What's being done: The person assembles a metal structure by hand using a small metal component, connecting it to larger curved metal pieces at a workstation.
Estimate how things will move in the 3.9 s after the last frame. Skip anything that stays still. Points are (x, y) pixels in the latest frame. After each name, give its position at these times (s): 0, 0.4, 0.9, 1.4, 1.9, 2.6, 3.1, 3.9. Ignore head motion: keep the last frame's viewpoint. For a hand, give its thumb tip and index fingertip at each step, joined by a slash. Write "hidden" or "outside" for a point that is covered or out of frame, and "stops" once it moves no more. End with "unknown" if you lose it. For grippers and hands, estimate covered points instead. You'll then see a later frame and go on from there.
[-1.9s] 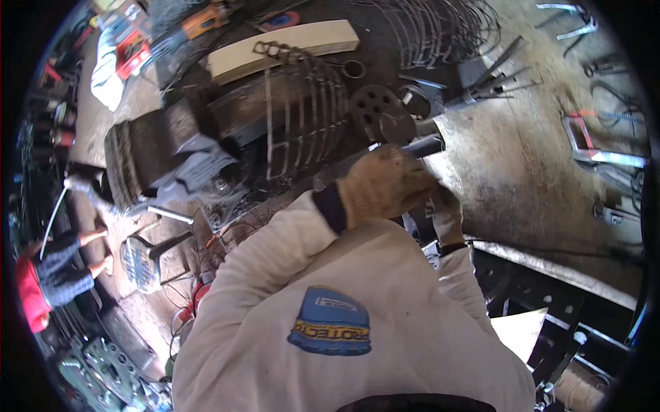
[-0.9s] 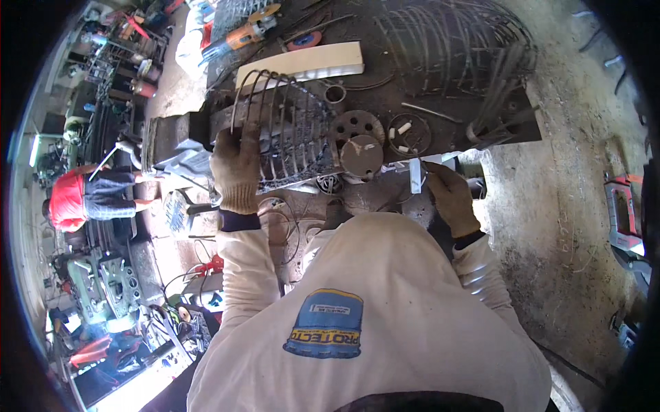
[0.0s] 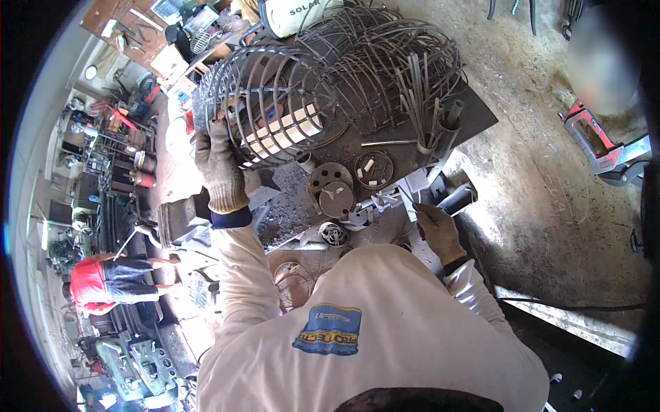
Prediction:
dome-shaped welded wire cage: (273, 106) (263, 105) (262, 83) (459, 134) (494, 161) (300, 29) (316, 40) (316, 44)
short thin metal rod: (406, 197) (398, 201) (438, 196) (480, 191) (520, 186) (494, 178) (486, 198) (462, 199)
left hand: (212, 125)/(221, 121) (212, 129)/(220, 124) (194, 121)/(213, 103) (402, 137)/(391, 119) (472, 157)/(455, 139) (243, 27)/(251, 38) (273, 44)/(279, 54) (300, 60)/(293, 66)
right hand: (418, 214)/(414, 208) (409, 215)/(407, 212) (406, 214)/(405, 207) (475, 205)/(460, 201) (512, 206)/(497, 193) (487, 188)/(476, 186) (479, 209)/(471, 207) (457, 213)/(453, 213)

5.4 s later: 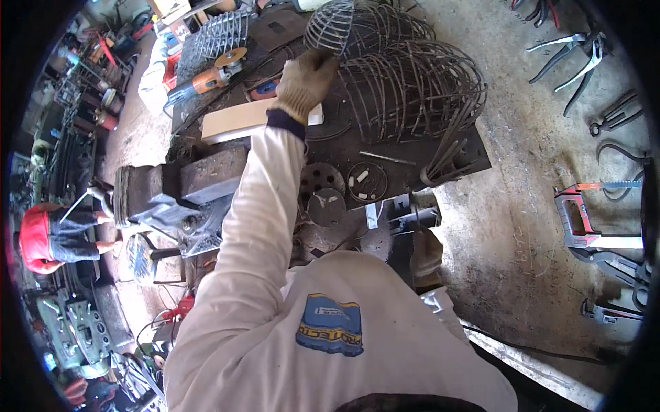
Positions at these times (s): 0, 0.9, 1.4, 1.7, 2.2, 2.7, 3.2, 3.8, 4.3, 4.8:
short thin metal rod: (416, 214) (376, 185) (357, 221) (335, 234) (325, 228) (322, 225) (319, 224) (318, 228) (334, 239) (329, 237)
left hand: (333, 60)/(328, 55) (296, 246)/(296, 231) (286, 237)/(287, 226) (284, 241)/(288, 230) (281, 249)/(287, 236) stops
right hand: (419, 233)/(414, 227) (390, 196)/(387, 186) (369, 236)/(364, 229) (348, 255)/(343, 251) (330, 249)/(330, 245) (327, 242)/(327, 233) (325, 242)/(327, 232) (322, 248)/(324, 240) (344, 261)/(345, 251) (338, 258)/(339, 248)

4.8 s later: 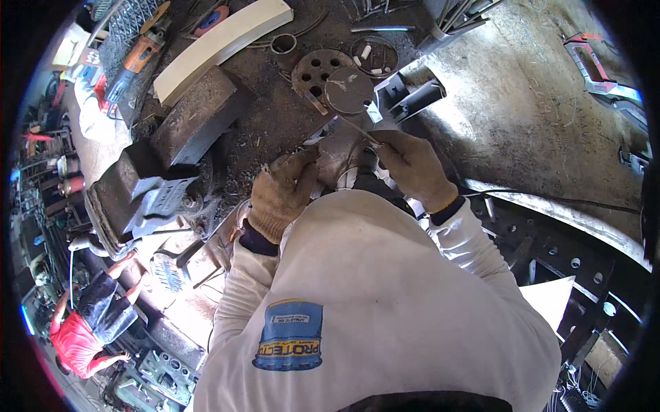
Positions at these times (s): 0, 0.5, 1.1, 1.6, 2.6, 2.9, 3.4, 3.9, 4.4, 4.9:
short thin metal rod: (359, 130) (344, 122) (340, 120) (337, 118) (366, 147) (452, 72) (459, 76) (439, 97) (458, 29) (454, 43)
left hand: (311, 166)/(314, 153) (313, 169)/(316, 154) (311, 166)/(313, 154) (310, 164)/(311, 152) (314, 154)/(318, 145) (322, 140)/(328, 127) (417, 88)/(423, 64) (432, 100)/(431, 87) (431, 91)/(430, 71) (420, 113)/(409, 99)
right hand: (381, 147)/(374, 138) (363, 140)/(357, 131) (359, 139)/(352, 129) (355, 137)/(347, 131) (384, 144)/(376, 130) (461, 95)/(459, 94) (468, 87)/(459, 83) (454, 98)/(447, 93) (472, 31)/(468, 25) (473, 48)/(466, 50)

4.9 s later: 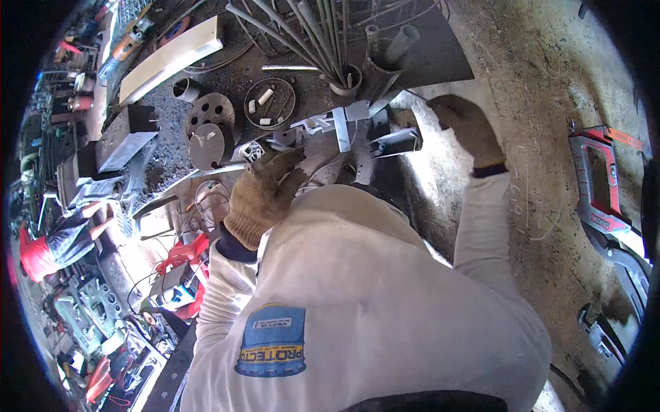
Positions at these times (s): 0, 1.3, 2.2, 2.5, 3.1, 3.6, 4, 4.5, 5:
short thin metal rod: (415, 95) hidden (380, 124) (365, 117) (359, 103) (355, 113) (357, 108) (366, 111) (362, 109)
left hand: (300, 176)/(299, 156) (320, 121)/(320, 110) (356, 151)/(355, 140) (341, 148)/(342, 136) (320, 99)/(326, 93) (317, 79)/(324, 61) (317, 71)/(324, 56) (321, 68)/(328, 53) (317, 64)/(323, 49)
right hand: (436, 108)/(431, 107) (409, 48)/(397, 41) (382, 153)/(374, 155) (368, 139)/(365, 141) (362, 119)/(358, 111) (363, 121)/(359, 110) (371, 117)/(366, 107) (373, 129)/(369, 117) (374, 125)/(370, 118)

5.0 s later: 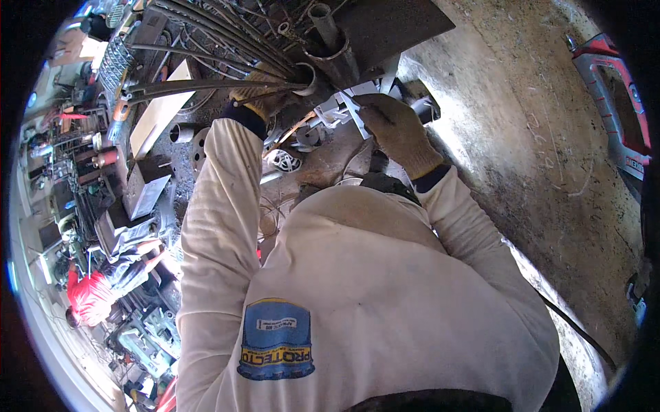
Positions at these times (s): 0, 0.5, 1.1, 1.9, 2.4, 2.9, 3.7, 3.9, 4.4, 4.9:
short thin metal rod: (348, 97) (337, 88) (342, 92) (350, 97) (355, 90) hidden hidden hidden (352, 84) (348, 84)
left hand: (294, 68)/(295, 51) (292, 68)/(293, 51) (290, 65)/(291, 47) (302, 65)/(305, 48) (299, 65)/(300, 57) (316, 48)/(318, 41) (319, 59)/(323, 55) (303, 62)/(304, 58) (297, 54)/(300, 51) (302, 50)/(311, 46)
right hand: (364, 110)/(359, 103) (349, 103)/(349, 95) (350, 103)/(355, 102) (364, 112)/(365, 109) (362, 99)/(363, 99) (355, 90)/(356, 95) (368, 83)/(372, 91) (361, 93)/(365, 89) (370, 81)/(356, 85) (355, 91)/(353, 89)

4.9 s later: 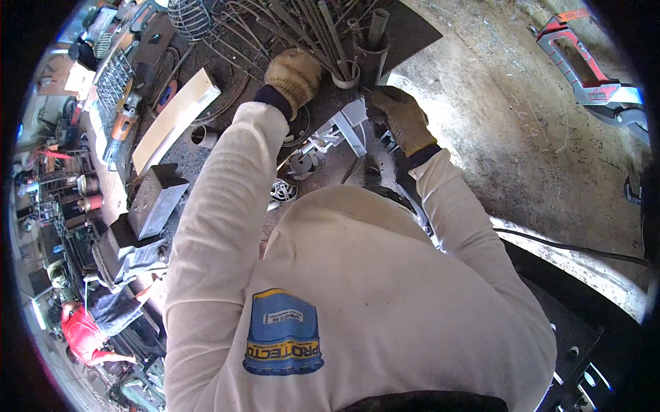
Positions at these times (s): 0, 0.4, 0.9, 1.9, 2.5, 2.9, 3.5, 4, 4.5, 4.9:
short thin metal rod: (363, 90) (363, 90) (373, 103) (372, 107) (377, 100) (378, 100) (380, 100) (376, 96) (386, 99) (385, 91)
left hand: (312, 65)/(319, 62) (309, 77)/(311, 75) (317, 69)/(320, 57) (316, 80)/(319, 69) (315, 71)/(320, 66) (330, 88)/(332, 75) (354, 106)/(347, 88) (366, 93)/(357, 76) (359, 98)/(352, 75) (356, 97)/(345, 77)
right hand: (372, 94)/(366, 94) (373, 92)/(367, 96) (380, 114)/(382, 115) (387, 124)/(387, 120) (395, 112)/(390, 109) (395, 111)/(390, 110) (398, 110)/(387, 114) (402, 98)/(406, 89) (432, 98)/(430, 87) (434, 79)/(426, 69)

